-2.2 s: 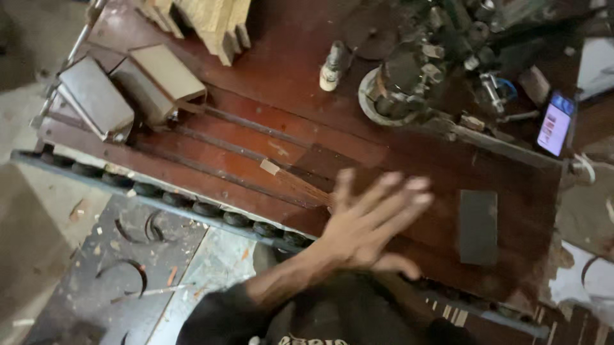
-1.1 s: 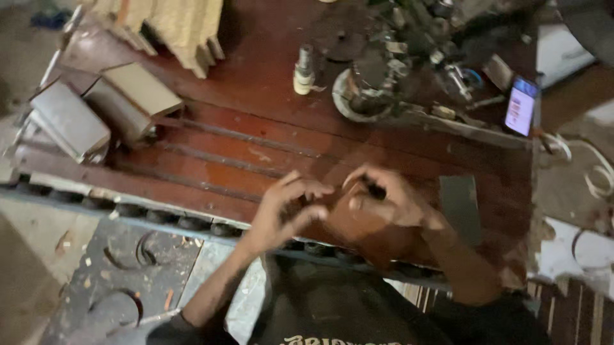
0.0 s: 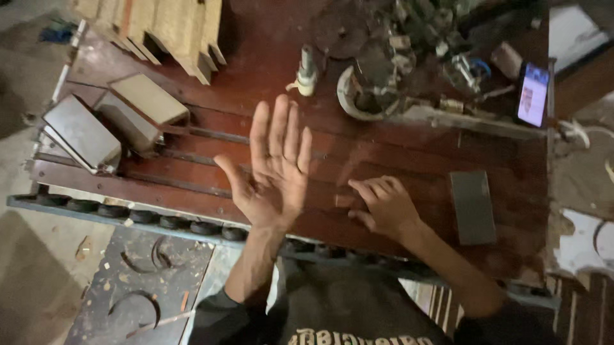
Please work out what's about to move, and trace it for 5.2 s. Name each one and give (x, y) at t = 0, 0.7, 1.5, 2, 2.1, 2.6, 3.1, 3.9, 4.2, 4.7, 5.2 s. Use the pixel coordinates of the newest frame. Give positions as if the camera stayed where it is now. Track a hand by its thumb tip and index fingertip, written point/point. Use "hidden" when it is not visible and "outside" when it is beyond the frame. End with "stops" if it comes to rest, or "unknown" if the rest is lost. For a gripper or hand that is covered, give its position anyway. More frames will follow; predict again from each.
reddish-brown laminated board: (331, 201) (351, 204) (385, 209) (364, 214) (366, 215) (374, 219) (368, 211) (338, 203) (353, 204) (383, 207) (336, 206)
left hand: (217, 160)/(260, 109) (367, 241)/(379, 119) (328, 235)/(298, 178) (363, 217)/(363, 201) (362, 215)/(362, 197) (350, 219)/(351, 199) (356, 191)/(345, 144) (476, 254)/(491, 160) (444, 219)/(441, 146) (370, 207)/(357, 189) (338, 141)/(321, 88)
right hand: (348, 207)/(354, 180) (430, 177)/(385, 110) (577, 205)/(552, 100) (385, 193)/(411, 132) (342, 213)/(358, 147) (413, 183)/(432, 144) (386, 227)/(398, 200) (381, 227)/(396, 207) (378, 224)/(396, 200) (377, 233)/(410, 198) (348, 209)/(354, 202)

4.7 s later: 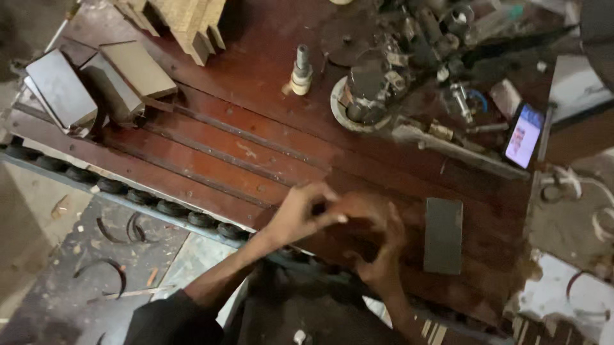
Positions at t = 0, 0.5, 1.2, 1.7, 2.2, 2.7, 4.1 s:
reddish-brown laminated board: (357, 222) (312, 213) (305, 213) (302, 204) (339, 286) (333, 325) (138, 113)
left hand: (343, 220)/(335, 199) (314, 148)/(309, 92) (242, 152)/(280, 113) (396, 251)/(404, 204) (300, 293)/(308, 252) (301, 309)/(317, 297) (126, 106)/(52, 102)
right hand: (346, 247)/(383, 219) (323, 218)/(331, 212) (332, 228)/(326, 214) (326, 227)/(335, 212) (341, 292)/(339, 261) (341, 328)/(343, 298) (149, 117)/(156, 91)

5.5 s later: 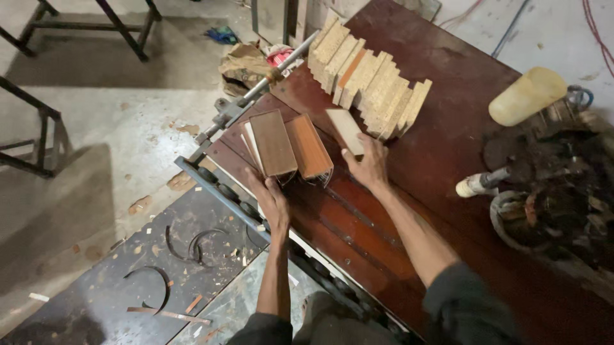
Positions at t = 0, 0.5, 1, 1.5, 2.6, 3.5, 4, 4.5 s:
cream laminated board: (347, 131) (305, 138) stops
dark brown laminated board: (416, 104) (416, 104) (432, 103) (448, 134) (411, 233) (467, 241) hidden hidden
left hand: (270, 170)/(245, 156) (314, 187)/(303, 168) (432, 142)/(425, 115) (445, 159)/(424, 129) (399, 222)/(402, 200) (441, 243)/(443, 227) unknown
right hand: (334, 147)/(352, 122) (363, 176)/(358, 156) outside/(507, 344) (476, 313)/(487, 286) (411, 296)/(429, 257) (462, 252)/(485, 237) unknown

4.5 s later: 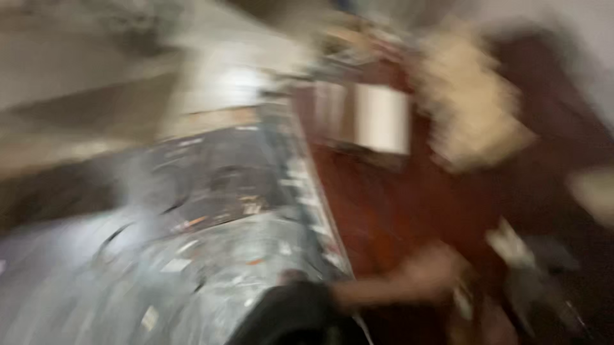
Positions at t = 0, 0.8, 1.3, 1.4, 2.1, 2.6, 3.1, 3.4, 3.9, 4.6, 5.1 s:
dark brown laminated board: hidden (485, 342) (482, 290) (479, 270) (463, 254) (460, 276) (462, 225) (477, 225) (439, 286) (398, 318) (390, 298)
left hand: (460, 282)/(462, 274) (459, 333)/(475, 318) (476, 268)/(485, 260) (485, 243)/(495, 235) (442, 249)/(460, 234) (444, 282)/(456, 248) (455, 227)/(448, 198) (457, 224)/(508, 216) (453, 318)/(439, 273) (451, 281)/(458, 256) outside/(507, 318)

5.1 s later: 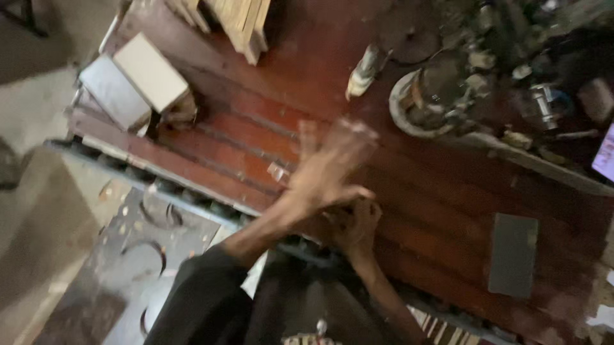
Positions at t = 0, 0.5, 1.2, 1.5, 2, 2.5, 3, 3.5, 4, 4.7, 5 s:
dark brown laminated board: (312, 196) (297, 187) (368, 248) (362, 307) (365, 318) (360, 234) (368, 231) (375, 228) (382, 232) (367, 221) (361, 216)
left hand: (381, 198)/(375, 136) (369, 217)/(381, 139) (350, 262)/(352, 237) (317, 341)/(345, 265) (339, 291)/(345, 286) (327, 227)/(340, 207) (357, 228)/(363, 208) (350, 221)/(356, 211) (374, 209)/(372, 153) (415, 260)/(440, 161) (389, 199)/(383, 139)
right hand: (328, 209)/(340, 205) (325, 212)/(348, 189) (370, 271)/(379, 232) (358, 325)/(346, 286) (359, 332)/(347, 300) (367, 253)/(374, 234) (342, 240)/(368, 169) (399, 210)/(434, 175) (392, 241)/(416, 225) (379, 230)/(389, 219) (374, 230)/(387, 217)

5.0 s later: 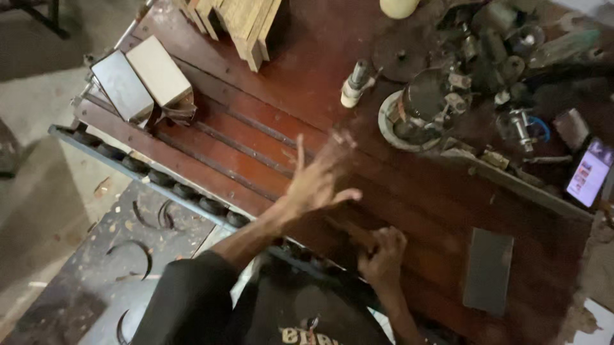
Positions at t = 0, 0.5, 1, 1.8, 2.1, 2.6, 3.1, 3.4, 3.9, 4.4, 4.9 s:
dark brown laminated board: (347, 228) hidden hidden hidden (319, 215) (322, 218) (326, 221) (314, 214) (315, 221) (315, 224) (343, 246)
left hand: (372, 209)/(370, 152) (363, 227)/(379, 140) (381, 273)/(431, 263) (362, 203)/(374, 164) (311, 185)/(317, 125) (390, 280)/(413, 224) (317, 222)/(312, 194) (265, 245)/(257, 134) (360, 219)/(361, 161) (335, 183)/(335, 117) (379, 255)/(403, 222)
right hand: (359, 243)/(372, 230) (349, 238)/(364, 229) (345, 237)/(351, 228) (349, 236)/(341, 232) (344, 242)/(347, 229) (337, 250)/(348, 229) (325, 244)/(353, 219) (323, 230)/(337, 218) (337, 235)/(345, 231) (336, 237)/(345, 235) (358, 238)/(364, 228)

